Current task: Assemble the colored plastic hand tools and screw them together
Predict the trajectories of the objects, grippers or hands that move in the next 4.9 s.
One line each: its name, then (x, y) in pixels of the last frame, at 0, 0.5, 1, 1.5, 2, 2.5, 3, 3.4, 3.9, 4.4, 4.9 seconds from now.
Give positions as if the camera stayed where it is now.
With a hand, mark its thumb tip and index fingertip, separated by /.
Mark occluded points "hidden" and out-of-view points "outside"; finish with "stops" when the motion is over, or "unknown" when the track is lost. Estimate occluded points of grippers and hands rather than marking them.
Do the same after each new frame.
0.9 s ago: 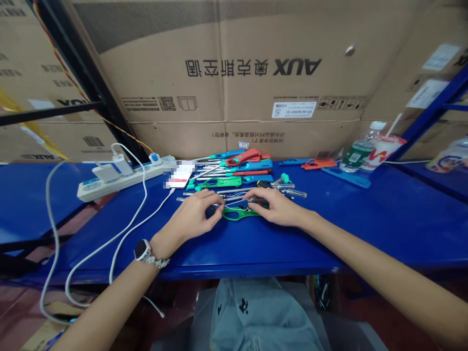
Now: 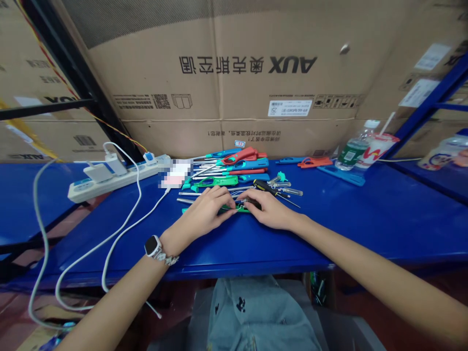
long metal tube with wires: (192, 202) (192, 199) (189, 204) (183, 206) (184, 208) (183, 209) (183, 207) (182, 208) (189, 207) (190, 209) (191, 212)
left hand: (235, 210)/(233, 211) (235, 203)/(232, 207) (236, 203)/(234, 207) (235, 212)/(235, 200) (234, 221)/(231, 219) (229, 219)/(228, 222) (227, 218)/(226, 222) (230, 215)/(230, 212) (235, 208)/(237, 213) (236, 208)/(235, 218) (235, 212)/(239, 217)
right hand: (245, 203)/(236, 203) (244, 203)/(237, 196) (240, 212)/(239, 211) (241, 207)/(239, 204) (241, 214)/(240, 217) (244, 212)/(238, 214) (247, 213)/(240, 213) (246, 209)/(243, 212) (249, 210)/(243, 211) (251, 211)/(242, 211) (252, 214)/(241, 212)

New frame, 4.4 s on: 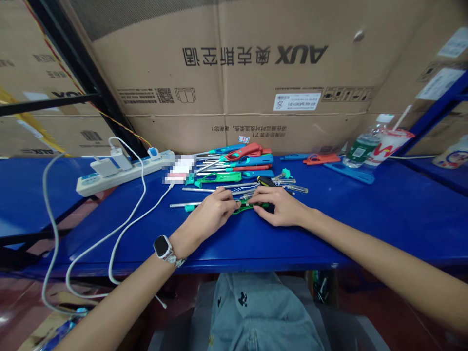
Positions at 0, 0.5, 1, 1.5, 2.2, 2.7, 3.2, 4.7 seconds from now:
long metal tube with wires: (193, 204) (194, 207) (194, 208) (202, 197) (202, 199) (202, 199) (202, 199) (223, 205)
left hand: (239, 204)/(238, 214) (238, 208)/(242, 213) (242, 215)/(239, 215) (242, 210)/(238, 215) (241, 211)/(238, 216) (240, 212)/(242, 213) (239, 211)/(240, 217) (225, 201)/(227, 205)
right hand: (254, 207)/(245, 208) (255, 211)/(244, 208) (252, 217)/(245, 210) (255, 197)/(249, 195) (249, 200)/(251, 202) (250, 205)/(246, 203) (251, 206)/(242, 197) (252, 210)/(241, 195)

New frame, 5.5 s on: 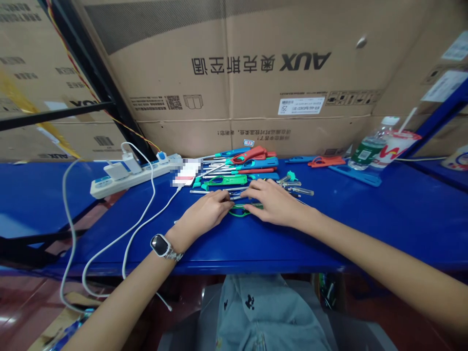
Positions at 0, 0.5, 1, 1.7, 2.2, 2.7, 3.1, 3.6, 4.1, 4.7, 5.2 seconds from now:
green plastic lower handle shell: (242, 210) (239, 210) (240, 211) (240, 211) (240, 211) (243, 207) (246, 205) stops
long metal tube with wires: hidden hidden hidden (179, 217) (178, 219) (183, 215) (216, 208) (216, 208) (216, 208) (221, 208) (225, 209)
small teal plastic trigger: hidden hidden hidden hidden hidden hidden hidden (239, 178) (237, 176) (237, 195) (238, 203)
left hand: (232, 207)/(234, 209) (233, 207)/(232, 209) (232, 207)/(232, 209) (229, 213)/(233, 211) (231, 217)/(234, 207) (229, 211)/(235, 203) (214, 197)/(224, 194) (229, 179)/(233, 180) (228, 179)/(232, 182) (246, 201)/(245, 197) (241, 208)/(243, 203)
right hand: (244, 206)/(240, 200) (244, 204)/(247, 211) (249, 203)/(247, 208) (247, 203)/(250, 211) (246, 216)/(243, 206) (246, 214)/(245, 202) (248, 201)/(244, 198) (244, 182)/(241, 177) (241, 183)/(246, 184) (243, 195)/(249, 198) (252, 200)/(251, 196)

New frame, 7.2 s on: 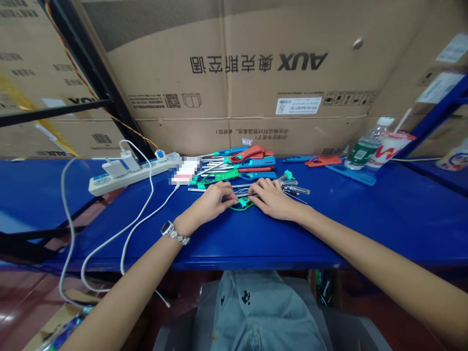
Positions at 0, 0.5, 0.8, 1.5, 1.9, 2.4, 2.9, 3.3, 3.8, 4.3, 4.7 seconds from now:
long metal tube with wires: hidden hidden (222, 206) hidden hidden hidden (220, 202) (213, 204) (214, 203) (216, 201) (200, 201)
left hand: (240, 200)/(237, 205) (238, 203)/(237, 205) (235, 208)/(237, 200) (236, 205)/(236, 211) (235, 205)/(236, 210) (233, 205)/(234, 209) (225, 204)/(233, 193) (214, 204)/(218, 205) (218, 205)/(226, 199) (223, 199)/(233, 201) (224, 200)/(230, 202)
right hand: (249, 197)/(251, 198) (244, 199)/(246, 198) (242, 203)/(242, 202) (242, 199)/(245, 201) (241, 198)/(243, 202) (241, 212)/(241, 202) (243, 216)/(240, 199) stops

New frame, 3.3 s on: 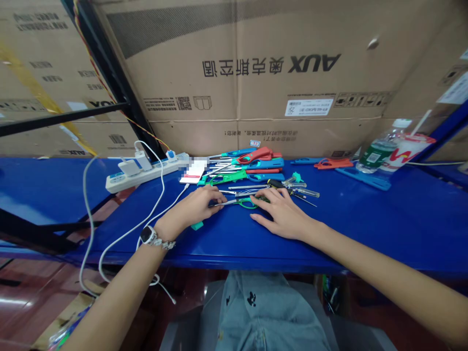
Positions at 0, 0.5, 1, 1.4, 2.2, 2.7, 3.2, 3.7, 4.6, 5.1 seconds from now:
green plastic upper handle shell: (230, 177) (230, 177) (230, 177) (230, 177) (230, 177) (233, 176) (226, 177) (257, 185) (266, 208) (259, 200)
long metal tube with wires: (222, 204) (222, 203) (224, 201) (209, 200) (209, 204) (214, 204) (214, 204) (214, 204) (214, 204) (196, 207)
left hand: (222, 204)/(226, 205) (226, 206)/(234, 199) (231, 200)/(240, 201) (232, 200)/(237, 203) (228, 203)/(240, 185) (216, 184)/(230, 177) (206, 181)/(215, 171) (248, 186)/(249, 180) (256, 215)/(257, 197) (255, 209)/(251, 200)
right hand: (252, 215)/(248, 201) (252, 216)/(248, 201) (252, 216)/(247, 201) (252, 215)/(248, 201) (252, 215)/(247, 202) (245, 184)/(240, 180) (233, 179)/(229, 176) (266, 193)/(258, 177) (264, 189)/(262, 190) (261, 211)/(260, 199)

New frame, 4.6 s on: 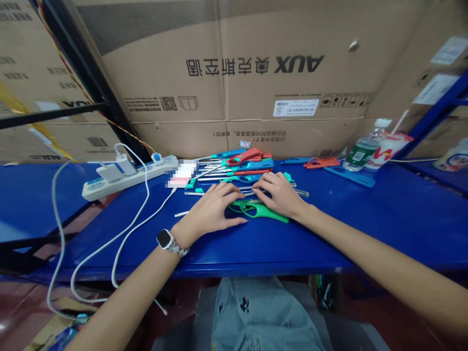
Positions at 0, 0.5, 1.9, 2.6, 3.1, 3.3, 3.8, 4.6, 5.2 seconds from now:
green plastic lower handle shell: (246, 208) (248, 207) (245, 205) (245, 208) (242, 208) (235, 207) (238, 203) (207, 207) (244, 185)
green plastic upper handle shell: (257, 210) (250, 202) (246, 199) (245, 204) (243, 203) (235, 203) (239, 200) (207, 205) (243, 183)
long metal tube with wires: (184, 213) (183, 213) (179, 214) (188, 209) (190, 209) (183, 210) (208, 200) (201, 144) (236, 128)
left hand: (247, 218)/(247, 199) (245, 212)/(242, 203) (243, 209)/(240, 197) (241, 213)/(239, 203) (245, 212)/(239, 205) (235, 214)/(236, 199) (217, 199)/(219, 190) (213, 164)/(215, 175) (247, 144)/(250, 154)
right hand: (254, 190)/(253, 192) (252, 214)/(250, 201) (251, 204)/(246, 197) (251, 209)/(244, 206) (245, 202)/(243, 203) (238, 203)/(239, 202) (240, 201)/(245, 202) (222, 200)/(230, 205) (252, 200)/(262, 206)

